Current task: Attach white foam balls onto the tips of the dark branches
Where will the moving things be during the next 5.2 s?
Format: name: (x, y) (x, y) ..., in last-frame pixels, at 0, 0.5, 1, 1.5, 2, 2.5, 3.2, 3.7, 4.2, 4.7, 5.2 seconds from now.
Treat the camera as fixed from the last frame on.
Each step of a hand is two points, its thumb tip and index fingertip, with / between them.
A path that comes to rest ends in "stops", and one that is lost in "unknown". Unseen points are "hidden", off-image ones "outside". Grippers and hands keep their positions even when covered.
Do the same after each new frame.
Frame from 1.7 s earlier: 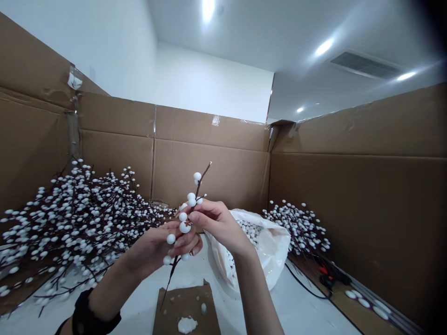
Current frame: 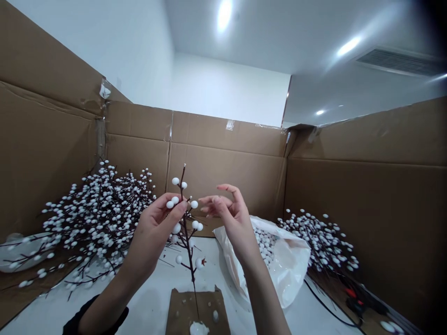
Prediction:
dark branch with white balls: (186, 231) (188, 228) (186, 230) (186, 233) (182, 234) (182, 235) (180, 237) (190, 224) (197, 241) (197, 242) (186, 244)
white foam ball: hidden (207, 199) (203, 202) (203, 204) (199, 204) (201, 204) (198, 205) (204, 202) (214, 222) (207, 217) (198, 225)
left hand: (186, 203)/(185, 204) (195, 206)/(195, 210) (196, 208)/(196, 211) (196, 209)/(196, 213) (195, 210)/(196, 213) (193, 209)/(194, 210) (193, 209)/(195, 211) (197, 209)/(194, 206) (210, 223)/(206, 225) (205, 217)/(205, 205) (198, 210)/(202, 204)
right hand: (215, 196)/(217, 195) (211, 197)/(206, 194) (206, 199)/(201, 198) (203, 201)/(201, 200) (201, 202)/(199, 202) (204, 201)/(199, 202) (200, 203)/(196, 204) (213, 197)/(202, 198) (247, 221)/(247, 226) (245, 226)/(246, 229) (234, 196)/(229, 195)

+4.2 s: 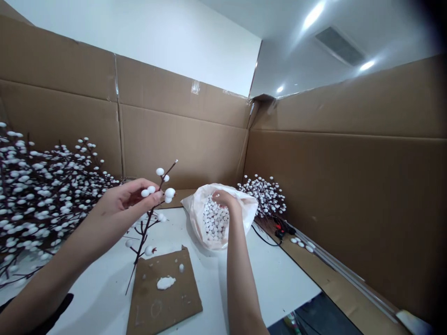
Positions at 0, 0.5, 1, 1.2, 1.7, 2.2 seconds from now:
dark branch with white balls: (150, 214) (151, 216) (136, 219) (130, 228) (126, 234) (123, 237)
white foam ball: (170, 193) (163, 189) (150, 198) (146, 204) (141, 211) (142, 213)
white foam ball: hidden hidden (191, 167) (179, 163) (162, 167) (156, 170)
left hand: (164, 193)/(162, 197) (159, 189)/(160, 176) (149, 181)/(155, 175) (150, 178)/(151, 185) (150, 180)/(156, 186) (150, 181)/(155, 193)
right hand: (210, 189)/(211, 193) (209, 193)/(210, 196) (192, 164)/(189, 163) (183, 159)/(175, 158) (165, 164)/(164, 165) (159, 168)/(159, 170)

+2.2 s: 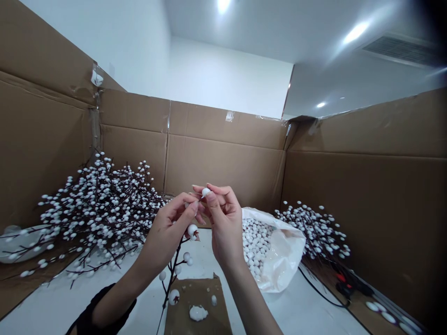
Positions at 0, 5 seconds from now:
left hand: (200, 202)/(203, 212) (100, 169)/(111, 174)

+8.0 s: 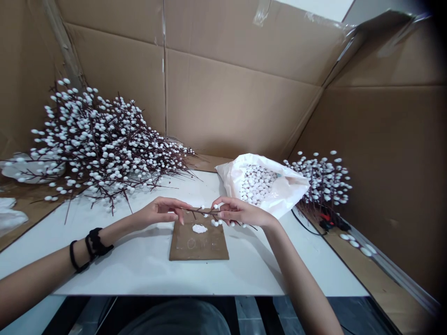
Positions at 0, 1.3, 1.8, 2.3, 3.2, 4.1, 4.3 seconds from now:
dark branch with white balls: (204, 211) (197, 217) (197, 219) (196, 219) (189, 203) (186, 208) (186, 209)
left hand: (180, 216)/(192, 210) (182, 201)/(176, 215) (184, 204)/(177, 218) (185, 204)/(178, 219) (168, 186)/(165, 202) stops
right hand: (217, 215)/(212, 211) (210, 227)/(208, 226) (212, 225)/(212, 227) (210, 226)/(212, 228) (213, 207)/(207, 206) (209, 221)/(192, 218) (207, 221)/(193, 220)

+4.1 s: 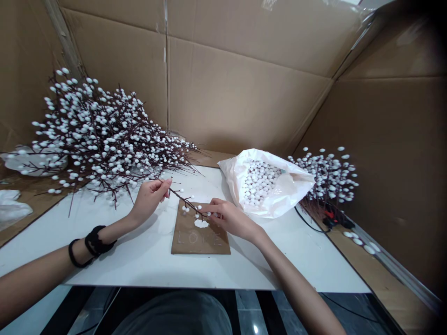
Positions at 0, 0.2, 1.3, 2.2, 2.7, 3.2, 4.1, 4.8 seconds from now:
dark branch with white balls: (189, 203) (188, 204) (179, 197) (170, 184) (204, 151) (212, 135) (231, 46) outside
left hand: (171, 181)/(166, 198) (171, 181)/(166, 198) (154, 174)/(154, 195) (132, 192)/(137, 212) (150, 212)/(173, 196) (188, 151)/(183, 149) (207, 94)/(205, 105) (214, 51)/(210, 90)
right hand: (211, 216)/(195, 213) (209, 216)/(195, 215) (204, 211)/(192, 205) (227, 178)/(207, 175) (258, 139)/(236, 137) (268, 124)/(243, 119) (256, 167)/(248, 167) (287, 44)/(272, 60)

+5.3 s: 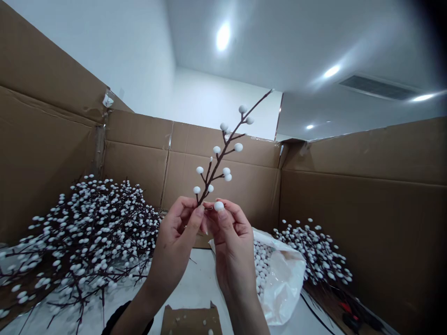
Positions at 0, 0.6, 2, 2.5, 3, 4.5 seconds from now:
dark branch with white balls: (212, 176) (209, 172) (210, 176) (211, 176) (213, 177) (202, 176)
left hand: (205, 204)/(204, 215) (203, 205)/(203, 218) (201, 210)/(206, 216) (201, 211)/(207, 213) (202, 213)/(207, 213) (191, 198)/(184, 193)
right hand: (219, 205)/(216, 203) (215, 208)/(214, 209) (212, 210)/(215, 217) (211, 212)/(215, 219) (211, 212)/(216, 219) (215, 214)/(215, 212)

